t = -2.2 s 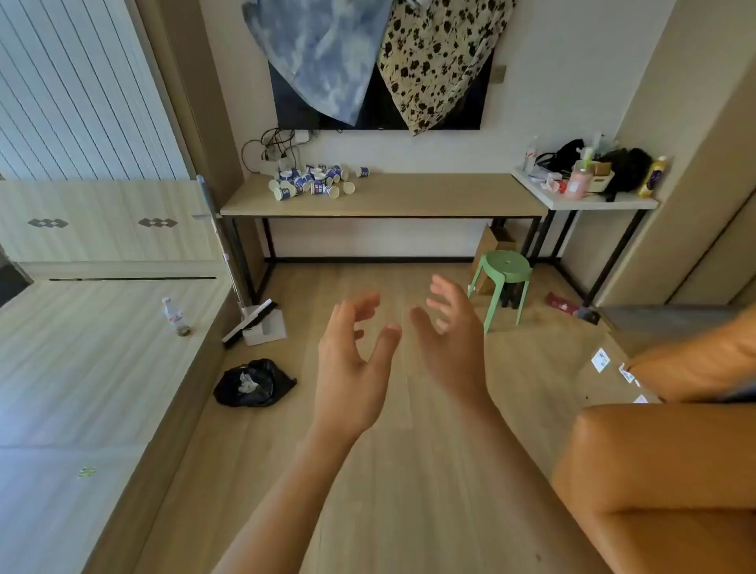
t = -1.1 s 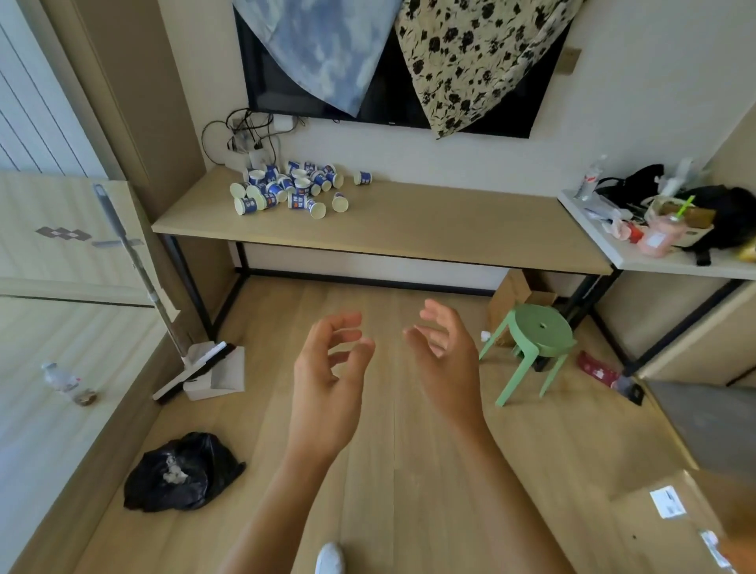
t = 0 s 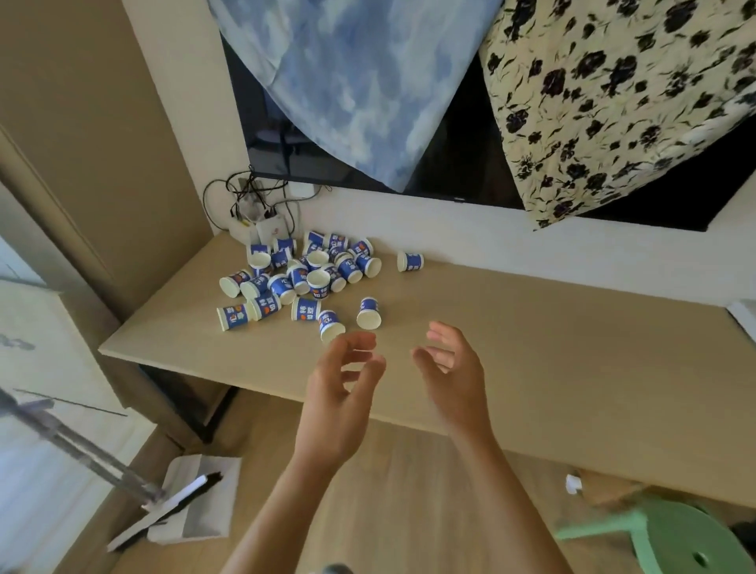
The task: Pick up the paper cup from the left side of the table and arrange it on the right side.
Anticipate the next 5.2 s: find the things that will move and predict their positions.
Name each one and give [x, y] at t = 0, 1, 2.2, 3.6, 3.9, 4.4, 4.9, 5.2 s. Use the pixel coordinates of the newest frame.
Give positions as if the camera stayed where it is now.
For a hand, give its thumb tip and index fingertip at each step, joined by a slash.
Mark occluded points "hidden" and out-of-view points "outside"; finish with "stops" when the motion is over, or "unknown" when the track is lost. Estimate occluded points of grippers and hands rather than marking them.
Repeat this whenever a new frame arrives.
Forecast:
blue and white paper cup: [369, 312] [369, 312] [385, 327] [578, 293] [594, 284] [595, 278] stops
blue and white paper cup: [331, 327] hidden [343, 326] [557, 282] [584, 274] [595, 274] [594, 272] [588, 267]
left hand: [377, 354]/[382, 346] [341, 291]/[349, 284] [342, 339]/[344, 319] [556, 305]/[543, 285] [582, 297]/[568, 277] [593, 300]/[577, 280] [590, 299]/[574, 280] [584, 293]/[567, 274]
right hand: [415, 347]/[428, 321] [381, 298]/[365, 288] [391, 335]/[385, 319] [567, 301]/[581, 294] [583, 292]/[597, 286] [584, 286]/[598, 279] [583, 288]/[601, 280] [590, 295]/[593, 282]

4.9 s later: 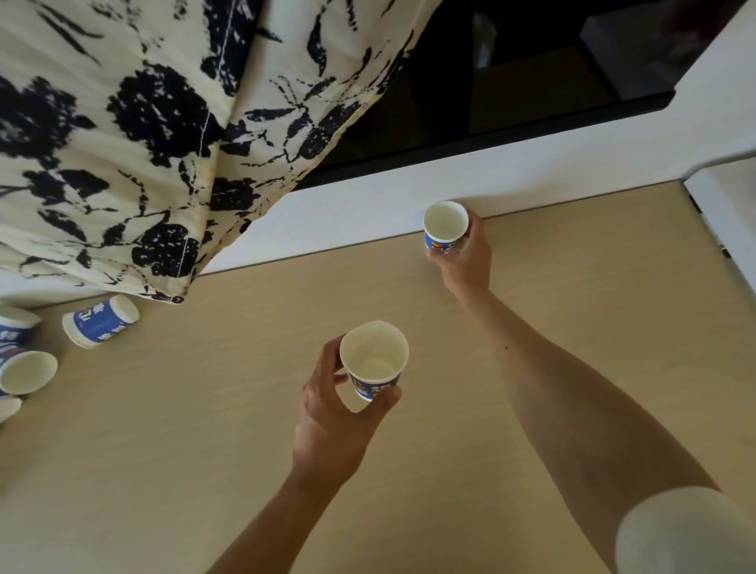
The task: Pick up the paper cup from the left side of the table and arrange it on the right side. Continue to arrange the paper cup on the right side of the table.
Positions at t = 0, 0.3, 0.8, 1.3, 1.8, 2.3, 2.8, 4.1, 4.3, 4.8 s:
blue and white paper cup: [374, 359] [362, 344] [404, 321] [509, 240] [500, 221] stops
left hand: [399, 388]/[362, 338] [385, 373]/[346, 326] [422, 355]/[384, 297] [419, 362]/[384, 316] [404, 366]/[378, 321] [391, 371]/[365, 326] [310, 387]/[272, 350] outside outside outside
right hand: [431, 251]/[461, 218] [428, 306]/[432, 266] [400, 363]/[402, 306] [486, 261]/[514, 230] [482, 244]/[506, 215] [481, 246]/[506, 212] [417, 327]/[446, 296] outside outside outside

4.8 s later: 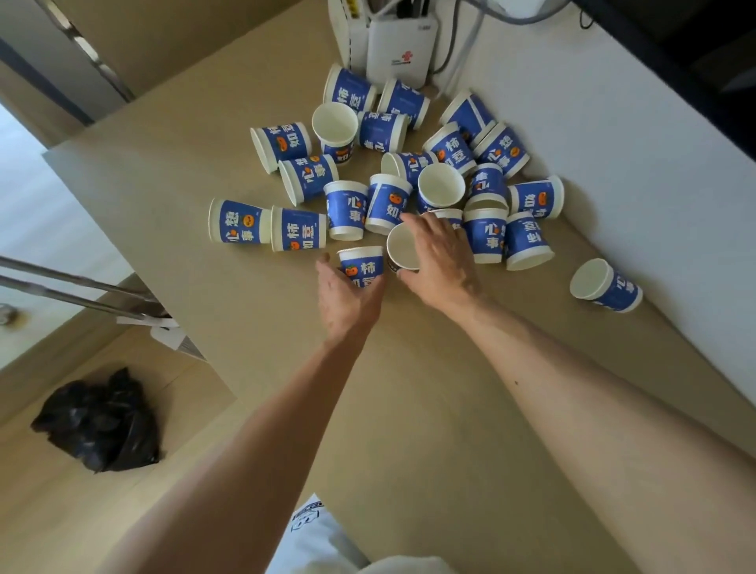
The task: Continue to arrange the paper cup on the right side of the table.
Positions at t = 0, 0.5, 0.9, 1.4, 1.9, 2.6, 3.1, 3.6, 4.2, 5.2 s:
blue and white paper cup: [404, 247] [536, 343] [693, 506] outside outside outside outside stops
blue and white paper cup: [361, 266] [441, 325] [599, 461] outside outside outside outside outside outside outside
left hand: [383, 275]/[329, 255] [458, 358]/[436, 313] [618, 503]/[609, 444] outside outside outside outside outside outside outside
right hand: [398, 270]/[406, 210] [519, 355]/[565, 318] [688, 531]/[736, 496] outside outside outside outside outside outside outside

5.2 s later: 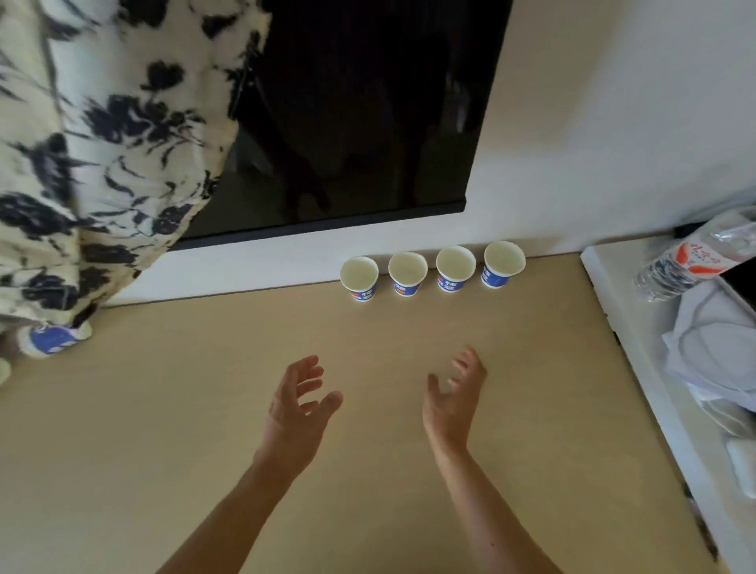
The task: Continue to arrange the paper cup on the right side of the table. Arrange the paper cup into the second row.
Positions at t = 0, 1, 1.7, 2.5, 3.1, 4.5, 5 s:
blue and white paper cup: [52, 338] [52, 338] [52, 338] [58, 351] [94, 408] [538, 326] [558, 262]
blue and white paper cup: outside outside outside [20, 386] [13, 446] [396, 412] [416, 397]
left hand: [337, 393]/[320, 360] outside outside outside [18, 471]/outside [411, 443]/[392, 391] [429, 428]/[414, 377]
right hand: [430, 379]/[463, 349] [21, 487]/[26, 434] [8, 412]/[1, 370] [65, 360]/[42, 338] [79, 437]/[93, 396] [515, 334]/[549, 322] [536, 271]/[568, 263]

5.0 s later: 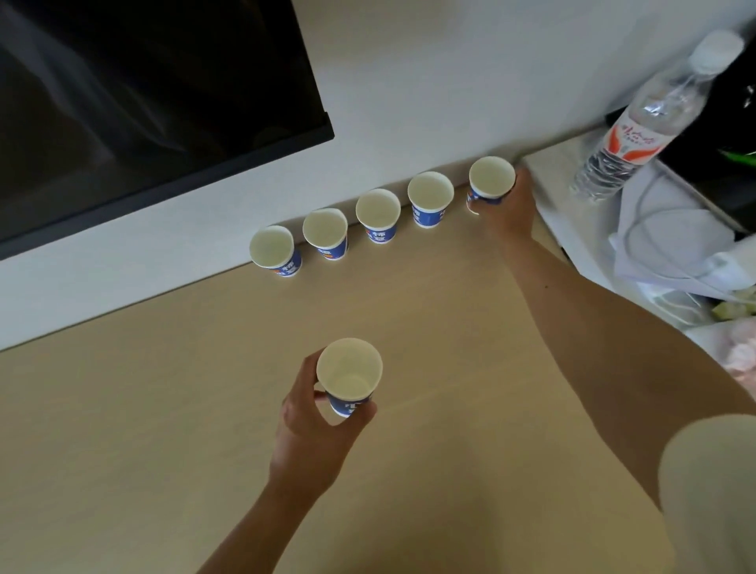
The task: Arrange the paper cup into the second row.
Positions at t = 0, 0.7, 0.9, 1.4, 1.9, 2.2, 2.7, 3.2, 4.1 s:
blue and white paper cup: [348, 375] [304, 355] [296, 353] [295, 299] [292, 290] stops
left hand: [371, 404]/[341, 354] [335, 378]/[294, 339] [324, 380]/[288, 335] [265, 396]/[215, 365] [250, 395]/[209, 366] [238, 401]/[197, 373] [129, 484]/[79, 465] outside outside
right hand: [469, 199]/[502, 182] [360, 352]/[367, 309] [292, 404]/[300, 341] [286, 327]/[307, 298] [284, 317]/[307, 290] [284, 329]/[308, 283] [261, 435]/[292, 377] outside/[86, 519] outside

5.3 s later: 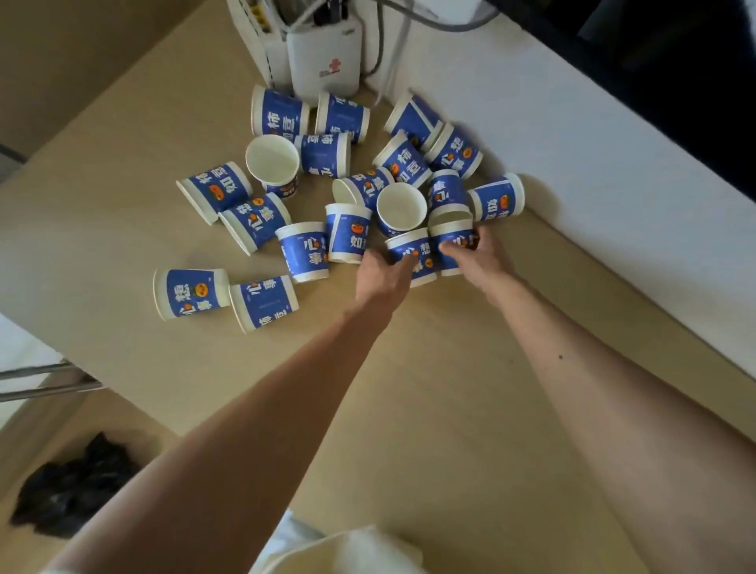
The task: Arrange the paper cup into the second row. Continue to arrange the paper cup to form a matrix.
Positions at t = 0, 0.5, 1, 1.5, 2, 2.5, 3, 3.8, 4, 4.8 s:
blue and white paper cup: [452, 246] [467, 303] [558, 458] outside outside outside outside outside stops
blue and white paper cup: [412, 258] [420, 286] [488, 412] outside outside outside outside outside outside outside
left hand: [415, 254]/[403, 253] [436, 302]/[408, 276] [507, 459]/[477, 406] outside outside outside outside outside outside outside
right hand: [440, 241]/[463, 224] [450, 307]/[475, 284] [532, 457]/[554, 432] outside outside outside outside outside outside outside

